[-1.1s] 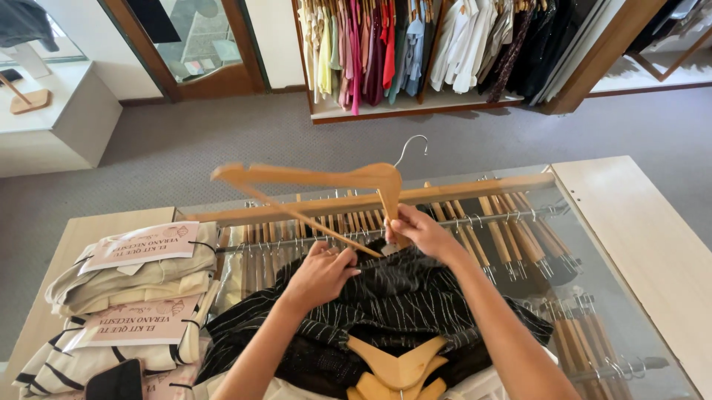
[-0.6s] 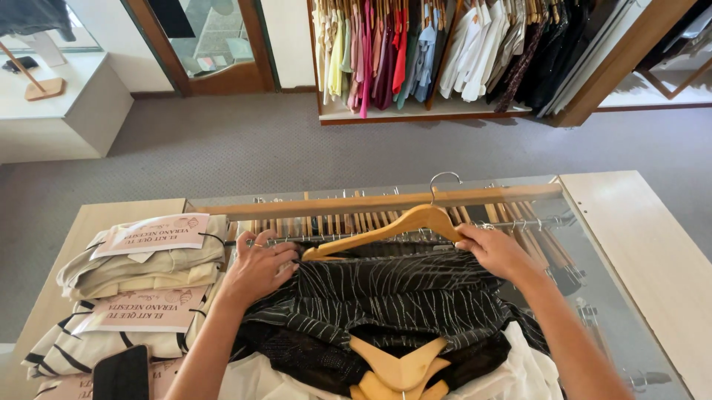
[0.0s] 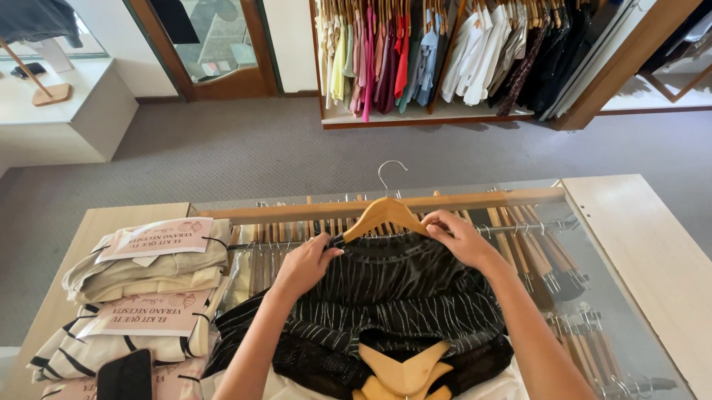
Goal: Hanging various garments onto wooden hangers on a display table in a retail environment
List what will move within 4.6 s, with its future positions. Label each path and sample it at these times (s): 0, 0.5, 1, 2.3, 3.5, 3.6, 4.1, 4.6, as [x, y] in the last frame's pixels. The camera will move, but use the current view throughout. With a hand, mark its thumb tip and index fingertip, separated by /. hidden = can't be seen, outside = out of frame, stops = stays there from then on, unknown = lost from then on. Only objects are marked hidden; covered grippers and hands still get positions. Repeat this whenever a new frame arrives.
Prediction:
wooden hanger: [386, 211] [366, 212] [358, 216] stops
black top with white stripes: [384, 270] [379, 272] [316, 250] stops
wooden hanger: [404, 373] [404, 373] [404, 373] [374, 221] stops
black top with white stripes: [384, 318] [384, 318] [384, 318] [378, 285] [307, 256] stops
wooden hanger: [428, 379] [428, 379] [428, 379] hidden [390, 252] [387, 234] [375, 237] [375, 238]
black pleated top: [323, 362] [323, 362] [323, 362] [323, 362] [374, 313] [373, 303] [365, 300] [257, 296]
wooden hanger: hidden hidden [430, 386] [430, 386] [430, 386] [430, 386] [430, 386] outside
left hand: [339, 251]/[331, 246] [337, 246]/[321, 241] [361, 308]/[365, 300] [354, 243]/[340, 234] [337, 305]/[327, 282] [322, 299]/[307, 282] [278, 288]/[268, 280] outside/[378, 393]
right hand: [427, 227]/[422, 227] [433, 241]/[440, 237] [431, 294]/[425, 289] [390, 237]/[400, 227] [413, 271]/[430, 273] [404, 253]/[424, 256] [392, 251]/[404, 237] outside

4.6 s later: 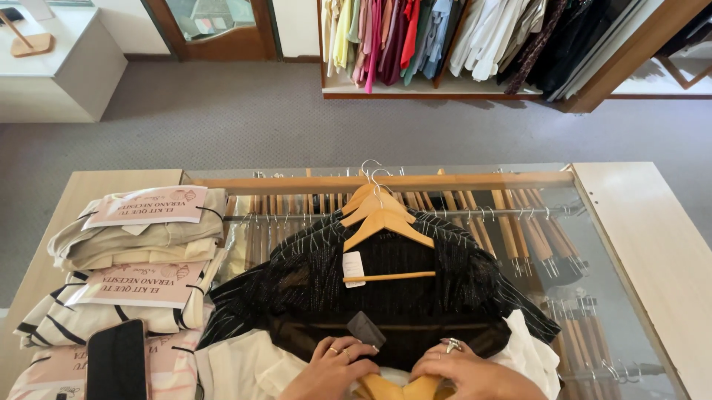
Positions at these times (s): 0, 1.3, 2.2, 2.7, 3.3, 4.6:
wooden hanger: [400, 390] [385, 228] stops
sheer black top: [389, 339] [382, 272] stops
wooden hanger: hidden [437, 390] [393, 226] [390, 244] stops
sheer white top: [284, 369] [382, 353] [379, 317] [383, 317] [388, 311] [388, 311]
wooden hanger: hidden hidden hidden hidden [407, 351] [396, 256]
white blouse: [228, 369] [228, 369] [228, 369] [228, 369] [398, 386] [387, 347]
left hand: [374, 399]/[376, 372] outside/[381, 392] [337, 261]/[331, 255] outside/[365, 356] [389, 364]/[378, 351] [379, 304]/[374, 303]
right hand: outside/[412, 382] [406, 336]/[400, 320] [403, 239]/[416, 215] [406, 257]/[416, 231] [412, 363]/[418, 349] [387, 290]/[390, 280]

